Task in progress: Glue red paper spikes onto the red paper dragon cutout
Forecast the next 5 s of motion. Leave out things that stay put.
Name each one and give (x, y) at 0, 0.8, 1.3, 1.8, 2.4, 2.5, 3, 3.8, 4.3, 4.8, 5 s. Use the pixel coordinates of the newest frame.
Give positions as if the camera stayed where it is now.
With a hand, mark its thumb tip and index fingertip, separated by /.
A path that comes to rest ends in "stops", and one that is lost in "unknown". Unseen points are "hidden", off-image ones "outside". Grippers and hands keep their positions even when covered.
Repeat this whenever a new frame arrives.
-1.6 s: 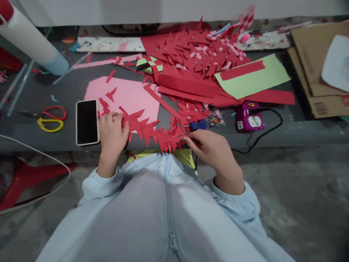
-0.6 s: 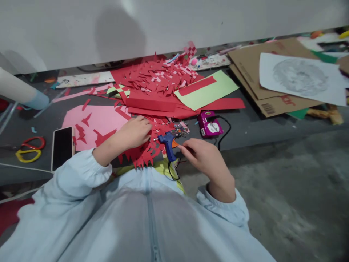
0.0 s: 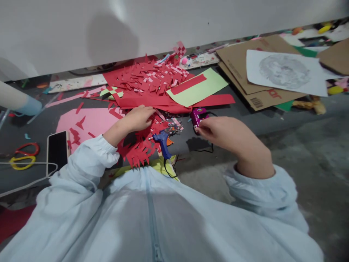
small light blue tassel: hidden hidden hidden (158, 101) (153, 107) (156, 106) (152, 119) (100, 148) stops
red rectangular paper sheet: (144, 100) (145, 88) (147, 86) (143, 92) stops
left hand: (150, 120)/(155, 115) (154, 105)/(157, 107) (155, 105)/(158, 104) (153, 93)/(154, 93) (130, 102)/(134, 101) (131, 100)/(136, 98) (137, 111)/(138, 113) (91, 144)/(93, 146) stops
right hand: (198, 130)/(204, 135) (185, 108)/(178, 104) (184, 107)/(178, 105) (170, 97)/(171, 96) (148, 102)/(150, 106) (151, 101)/(154, 106) (143, 109)/(146, 116) (107, 151)/(106, 150) stops

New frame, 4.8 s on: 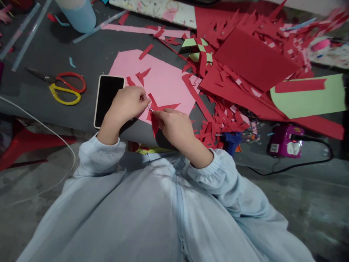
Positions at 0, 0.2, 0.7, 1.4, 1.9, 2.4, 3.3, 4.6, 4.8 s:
red spiky paper dragon cutout: (183, 131) (182, 131) (183, 131) (183, 131) (182, 130) (169, 126) (178, 128) (178, 128) (174, 126)
blue hot glue gun: (232, 140) (232, 140) (232, 140) (232, 140) (232, 140) (232, 140) (232, 138) (190, 115) (180, 113)
small light blue tassel: (151, 109) (150, 109) (150, 109) (150, 109) (150, 110) (165, 114) (209, 161) (165, 142) (163, 136)
left hand: (147, 101)/(145, 104) (146, 100)/(144, 103) (142, 106)/(143, 106) (143, 121)/(147, 110) (142, 116)/(144, 106) (161, 116)/(158, 115) (193, 156)/(186, 159) (154, 139)/(152, 144) (152, 133)/(153, 137)
right hand: (160, 118)/(154, 115) (160, 118)/(153, 115) (160, 117)/(153, 114) (160, 118)/(154, 114) (161, 119)/(154, 114) (173, 120)/(165, 116) (223, 144)/(234, 147) (181, 132)/(188, 140) (174, 127)/(181, 136)

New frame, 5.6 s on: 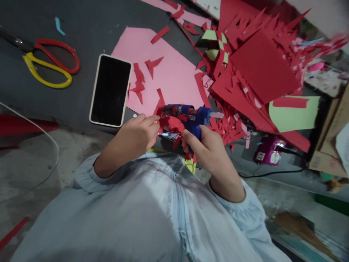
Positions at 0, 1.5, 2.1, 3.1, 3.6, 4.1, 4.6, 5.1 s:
red spiky paper dragon cutout: (174, 127) (174, 127) (175, 127) (193, 133) (193, 133) (193, 133) (182, 122) (176, 117)
blue hot glue gun: (191, 117) (191, 117) (192, 118) (225, 147) (219, 138) (222, 140) stops
small light blue tassel: (170, 135) (170, 135) (170, 135) (164, 136) (165, 135) (170, 129) (167, 109) (160, 107)
left hand: (154, 133)/(157, 130) (155, 133)/(157, 129) (155, 133)/(157, 129) (156, 133)/(153, 136) (158, 133)/(151, 137) (164, 126)/(161, 127) (156, 98)/(152, 103) (155, 94)/(151, 98)
right hand: (181, 131)/(187, 142) (181, 133)/(188, 143) (181, 133)/(188, 144) (218, 156)/(232, 150) (214, 148)/(227, 145) (170, 132)/(169, 126) (173, 114)/(170, 108) (170, 118)/(161, 112)

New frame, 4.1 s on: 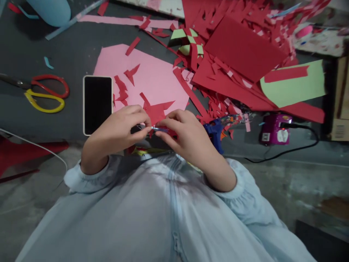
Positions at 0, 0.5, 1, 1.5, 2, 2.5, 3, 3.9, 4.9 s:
red spiky paper dragon cutout: (169, 127) (164, 121) (161, 117) (160, 117) (160, 117) (160, 117) (160, 117) (161, 116) (169, 128)
small light blue tassel: (156, 130) (153, 111) (148, 110) (147, 110) (147, 110) (146, 110) (146, 110) (146, 109) (154, 118)
left hand: (148, 128)/(148, 129) (139, 104)/(138, 109) (139, 100)/(138, 104) (139, 99)/(139, 103) (139, 99)/(140, 103) (137, 97)/(136, 103) (139, 100)/(137, 104) (136, 98)/(135, 103) (142, 118)/(140, 120)
right hand: (157, 132)/(157, 127) (158, 115)/(155, 110) (159, 119)/(150, 114) (159, 119)/(150, 115) (159, 120)/(150, 115) (160, 120)/(148, 114) (159, 121)/(148, 114) (159, 116)/(149, 110) (165, 111)/(166, 115)

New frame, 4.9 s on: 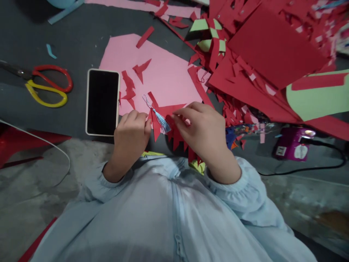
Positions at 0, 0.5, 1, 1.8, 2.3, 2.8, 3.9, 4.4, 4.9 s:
red spiky paper dragon cutout: (177, 135) (184, 135) (185, 137) (191, 153) (191, 153) (185, 148) (208, 170) (201, 170) (200, 171)
small light blue tassel: (161, 121) (161, 120) (161, 121) (162, 128) (162, 128) (162, 128) (173, 132) (168, 128) (168, 128)
left hand: (148, 120)/(146, 121) (156, 132)/(163, 121) (159, 130)/(162, 120) (172, 133)/(174, 131) (131, 148)/(130, 146) (151, 129)/(153, 123) (167, 122)/(161, 129) (162, 119)/(156, 125) (163, 119)/(157, 125)
right hand: (175, 115)/(174, 118) (177, 100)/(170, 102) (187, 99)/(183, 96) (195, 126)/(206, 124) (166, 106)/(160, 106) (166, 104)/(163, 104) (169, 115)/(172, 117) (187, 81)/(185, 87) (180, 97)/(178, 95)

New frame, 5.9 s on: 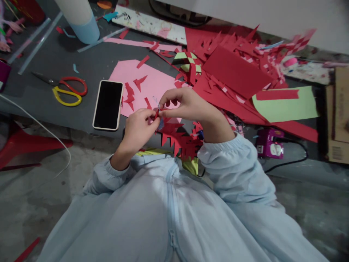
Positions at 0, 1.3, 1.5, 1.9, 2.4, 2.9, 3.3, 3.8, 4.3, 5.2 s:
red spiky paper dragon cutout: (176, 135) (176, 136) (176, 136) (177, 136) (175, 136) (171, 133) (171, 131) (174, 138) (172, 137) (168, 130)
small light blue tassel: (161, 120) (161, 120) (161, 120) (161, 119) (158, 118) (155, 117) (156, 115) (160, 112) (158, 110) (152, 112)
left hand: (157, 118)/(157, 122) (157, 118)/(157, 121) (157, 118)/(157, 120) (158, 116)/(156, 119) (157, 115)/(153, 119) (152, 111)/(148, 115) (155, 109)/(149, 114) (167, 112)/(154, 113) (163, 109)/(152, 112) (148, 107)/(144, 110)
right hand: (159, 113)/(160, 112) (159, 115)/(161, 112) (159, 116)/(160, 111) (154, 100)/(160, 102) (156, 74)/(160, 76) (173, 94)/(175, 96) (171, 113)/(172, 114) (153, 120)/(159, 110) (160, 118)/(160, 110) (172, 119)/(170, 119)

